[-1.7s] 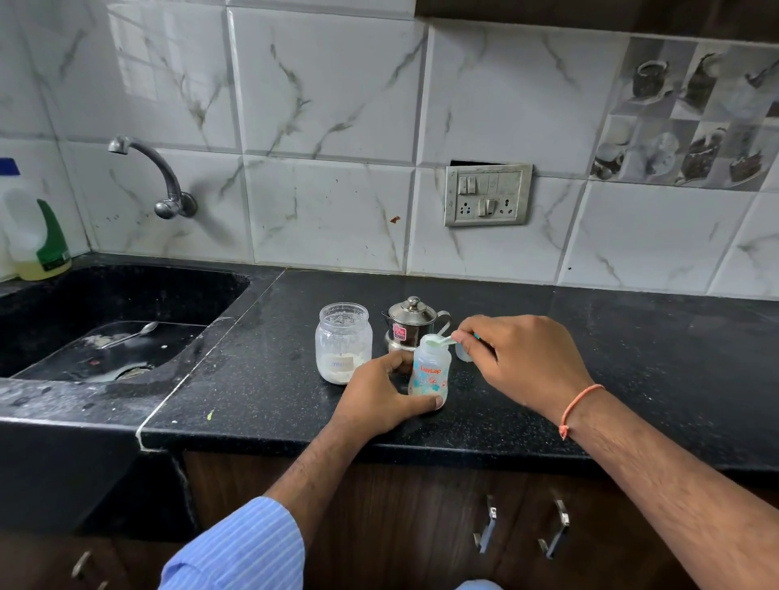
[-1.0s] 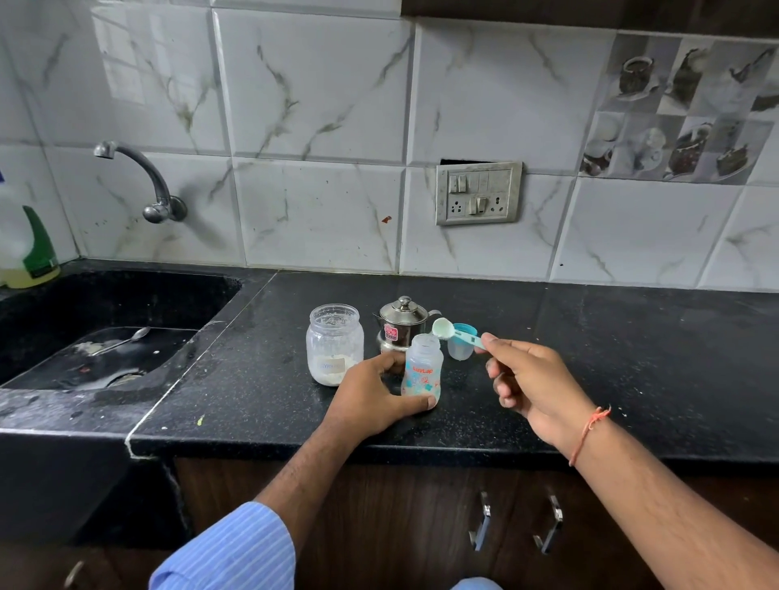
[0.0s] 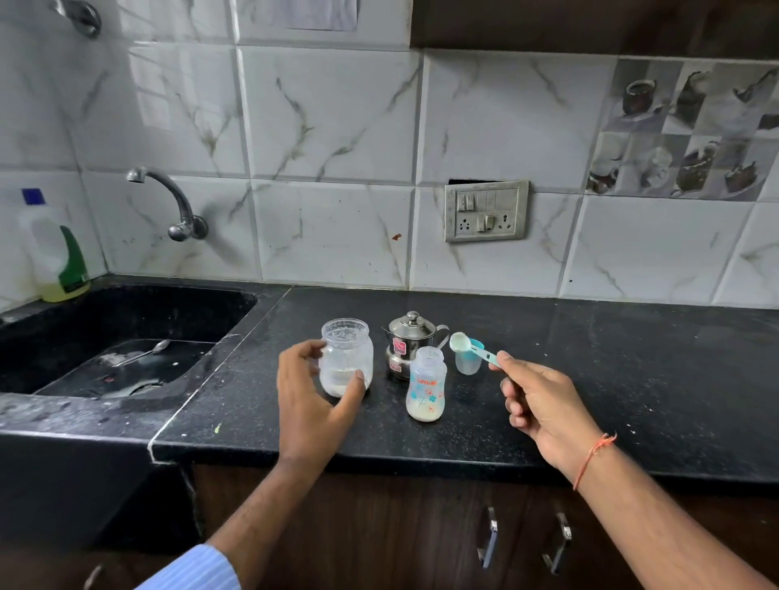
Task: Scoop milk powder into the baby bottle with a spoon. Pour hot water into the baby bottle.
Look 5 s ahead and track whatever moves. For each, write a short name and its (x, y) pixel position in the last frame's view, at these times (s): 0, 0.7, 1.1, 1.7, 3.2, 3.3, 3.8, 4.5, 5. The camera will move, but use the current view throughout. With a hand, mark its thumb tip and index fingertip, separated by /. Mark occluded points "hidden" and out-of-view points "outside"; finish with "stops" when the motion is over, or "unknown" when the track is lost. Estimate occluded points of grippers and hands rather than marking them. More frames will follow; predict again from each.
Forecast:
pale green measuring scoop: (472, 348) (358, 330) (359, 332) hidden hidden hidden hidden hidden hidden
printed plastic baby bottle: (426, 386) (426, 386) (426, 386) (426, 386) (394, 386) (394, 386) (413, 383) stops
small lidded steel pot: (410, 342) (410, 342) (410, 342) (410, 342) (423, 337) (436, 336) (475, 337) (459, 332) (458, 333)
left hand: (358, 375)/(325, 347) (366, 383)/(332, 337) (365, 380)/(333, 339) (350, 369)/(299, 334) (412, 408)/(387, 386) (410, 409)/(385, 385) (428, 412)/(403, 378) (431, 414)/(410, 379) (430, 417)/(410, 380)
right hand: (499, 356)/(490, 368) (371, 311)/(382, 331) (360, 308)/(375, 325) (485, 349)/(474, 342) (400, 351)/(433, 341) (411, 349)/(450, 328) (455, 362)/(483, 321) (447, 364)/(473, 309) (449, 366)/(477, 306)

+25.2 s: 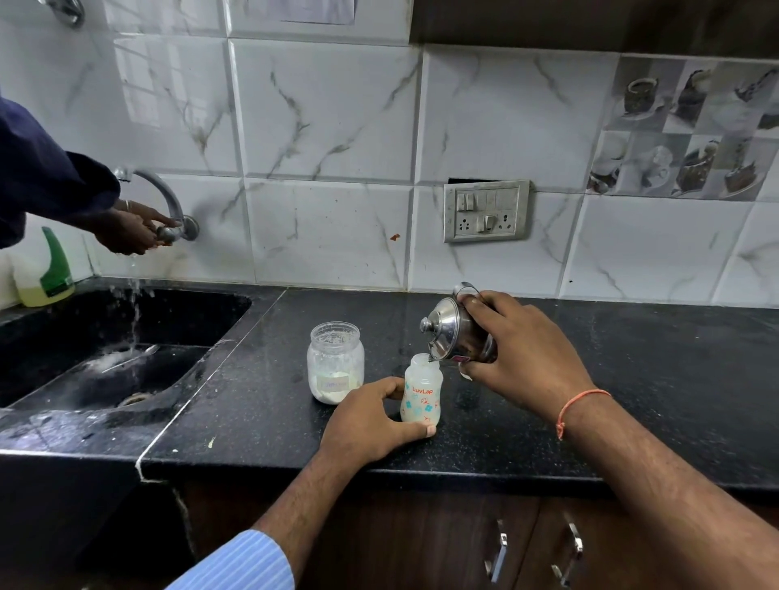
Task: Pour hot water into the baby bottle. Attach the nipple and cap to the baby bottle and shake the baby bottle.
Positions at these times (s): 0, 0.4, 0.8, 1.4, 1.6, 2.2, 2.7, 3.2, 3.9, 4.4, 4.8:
small lidded steel pot: (458, 330) (457, 329) (466, 334) (475, 370) (467, 364) (441, 345) stops
teal nipple ring with clear cap: hidden hidden hidden (482, 346) (482, 346) (482, 346) (488, 341) (480, 346) (496, 408) (495, 399) (455, 343)
right hand: (459, 360)/(461, 290) (459, 360)/(461, 289) (453, 367)/(473, 299) (440, 391)/(482, 354) (432, 388)/(472, 360) (419, 377)/(460, 352) (486, 358)/(495, 340) (476, 362)/(473, 335) (476, 395)/(486, 390) (473, 384)/(499, 388) (444, 328)/(450, 334)

